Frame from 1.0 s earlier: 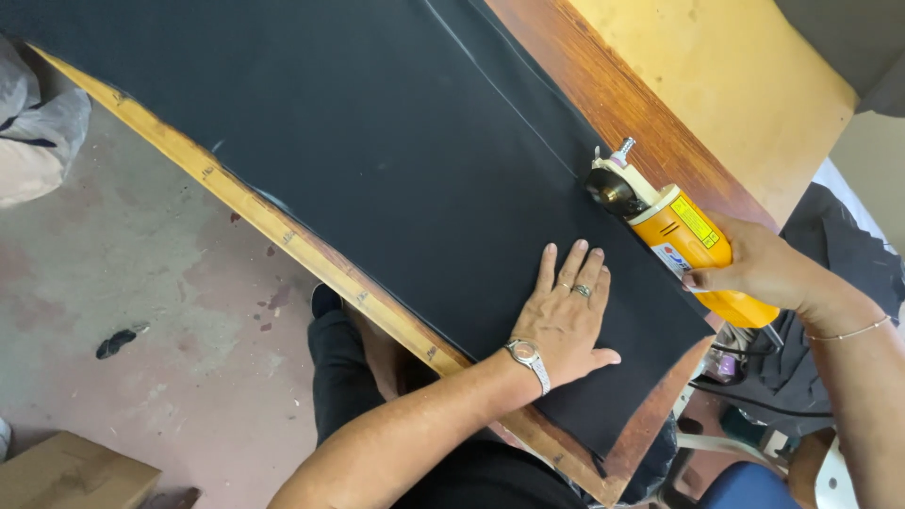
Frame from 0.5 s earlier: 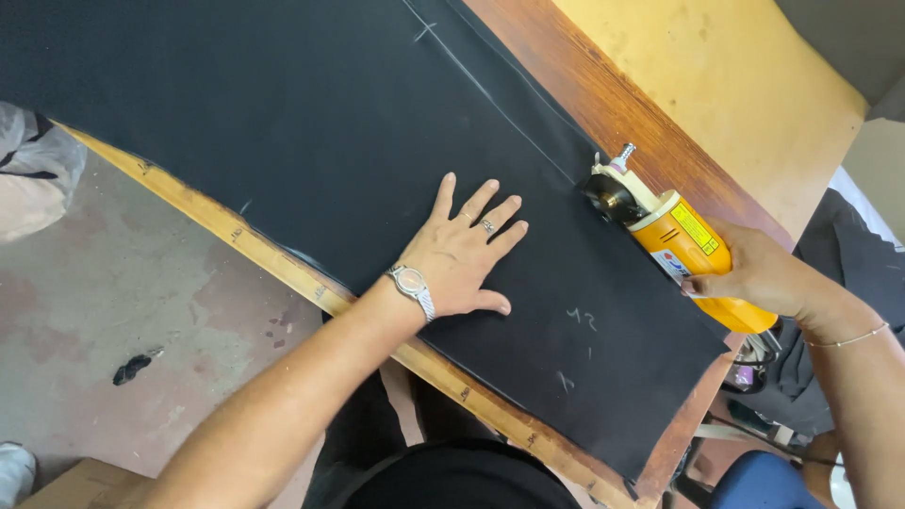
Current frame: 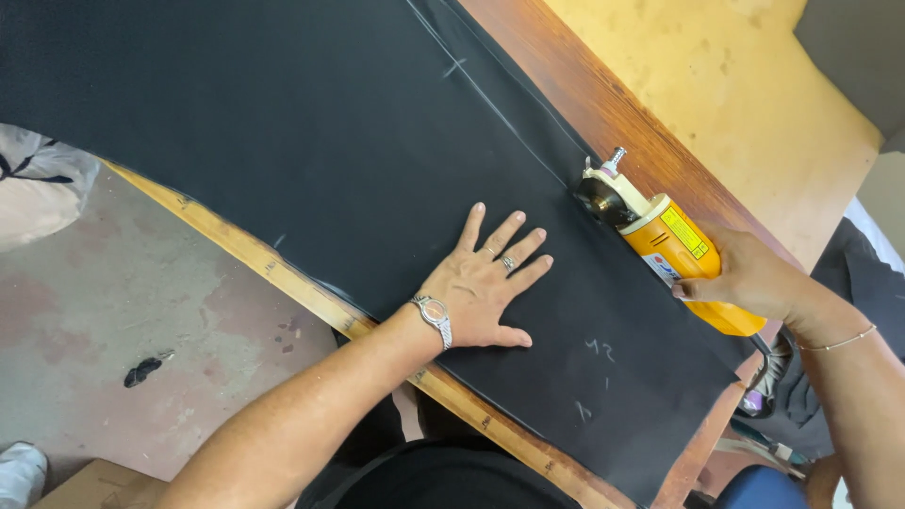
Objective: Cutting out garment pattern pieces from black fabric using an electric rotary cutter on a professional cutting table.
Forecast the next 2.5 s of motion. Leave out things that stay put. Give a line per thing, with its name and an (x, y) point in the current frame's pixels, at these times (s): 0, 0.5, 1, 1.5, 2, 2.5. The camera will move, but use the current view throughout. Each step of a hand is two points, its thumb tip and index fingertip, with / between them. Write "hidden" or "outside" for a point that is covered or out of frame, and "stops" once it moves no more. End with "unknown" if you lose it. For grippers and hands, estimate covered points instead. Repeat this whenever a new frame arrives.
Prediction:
yellow electric rotary cutter: (670, 247) (643, 222) (626, 197) (624, 199) (599, 167) (571, 134)
left hand: (532, 342)/(551, 258) (529, 341)/(548, 258) (520, 306)/(529, 238) (435, 142)/(461, 70) (434, 147)/(454, 31) (402, 71)/outside
right hand: (673, 290)/(669, 252) (642, 263)/(638, 221) (627, 238)/(623, 197) (624, 238)/(620, 203) (598, 211)/(591, 173) (573, 177)/(562, 136)

